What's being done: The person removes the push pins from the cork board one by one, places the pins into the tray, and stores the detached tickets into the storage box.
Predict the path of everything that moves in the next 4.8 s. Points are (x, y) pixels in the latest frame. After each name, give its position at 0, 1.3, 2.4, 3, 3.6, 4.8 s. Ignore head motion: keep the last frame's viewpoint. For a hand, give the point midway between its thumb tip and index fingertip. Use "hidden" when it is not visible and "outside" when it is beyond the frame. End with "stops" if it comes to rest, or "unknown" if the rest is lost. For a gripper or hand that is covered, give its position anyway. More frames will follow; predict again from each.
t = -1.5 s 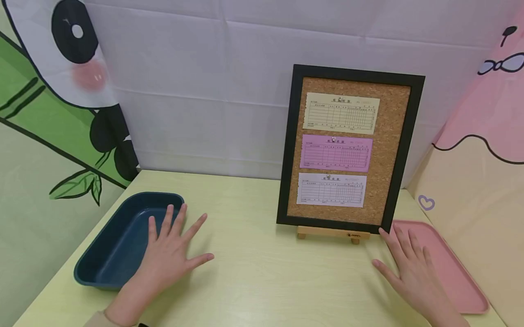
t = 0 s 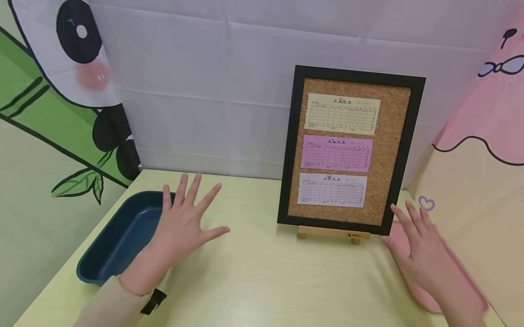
left hand: (217, 207) (266, 139) (303, 124) (306, 121) (308, 124) (302, 127)
right hand: (378, 221) (381, 133) (344, 99) (339, 96) (333, 100) (336, 100)

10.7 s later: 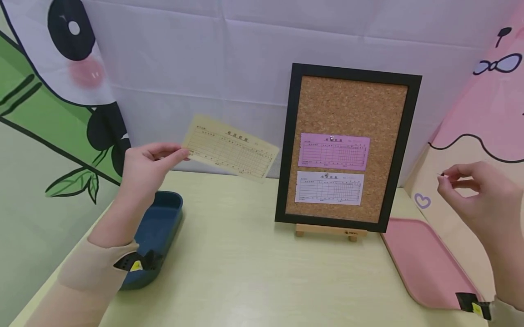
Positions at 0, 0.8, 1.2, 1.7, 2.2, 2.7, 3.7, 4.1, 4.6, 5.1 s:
yellow paper ticket: (231, 148) (193, 167) (175, 173) (159, 186) (144, 194) (136, 211) (141, 235) (142, 238) (143, 239) (145, 242)
small push pin: (440, 175) (433, 205) (430, 214) (427, 222) (419, 230) (416, 234) (411, 241) (409, 249) stops
left hand: (181, 149) (144, 165) (129, 171) (115, 177) (103, 181) (99, 192) (120, 209) (128, 212) (134, 212) (136, 205)
right hand: (436, 176) (428, 205) (426, 216) (422, 225) (415, 232) (410, 237) (403, 242) (402, 251) stops

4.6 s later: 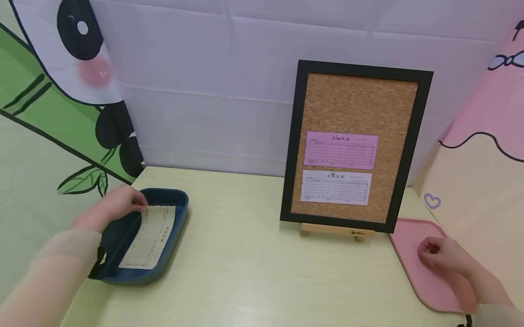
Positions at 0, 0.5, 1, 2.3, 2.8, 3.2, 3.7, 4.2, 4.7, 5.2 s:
left hand: (141, 209) (143, 203) (150, 190) (183, 174) (200, 172) (220, 171) (245, 175) (266, 176) (283, 170) (294, 165)
right hand: (410, 252) (413, 251) (421, 243) (428, 209) (417, 195) (400, 187) (378, 181) (363, 173) (348, 163) (338, 151)

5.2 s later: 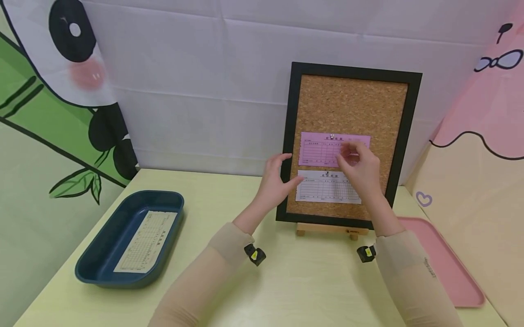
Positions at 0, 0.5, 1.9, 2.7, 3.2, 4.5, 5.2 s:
left hand: (289, 165) (294, 167) (302, 159) (296, 158) (296, 158) unknown
right hand: (331, 151) (330, 146) (326, 139) stops

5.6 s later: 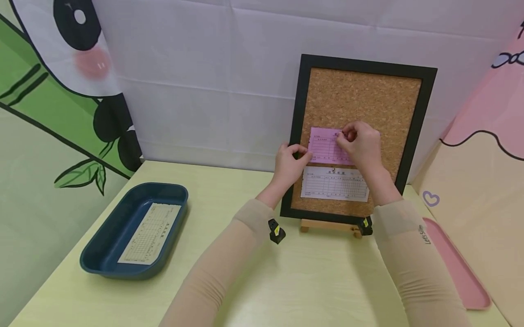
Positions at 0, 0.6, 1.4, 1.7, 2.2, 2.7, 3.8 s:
pink paper ticket: (337, 147) (338, 146) (328, 144) (323, 144) (313, 143) (293, 140) (247, 163)
small push pin: (339, 133) (343, 133) (358, 135) (367, 137) (386, 143) (408, 156) (442, 192)
left hand: (302, 154) (302, 153) (290, 151) (286, 149) (275, 146) (255, 140) (211, 151)
right hand: (335, 134) (338, 134) (353, 135) (363, 136) (383, 143) (404, 155) (437, 194)

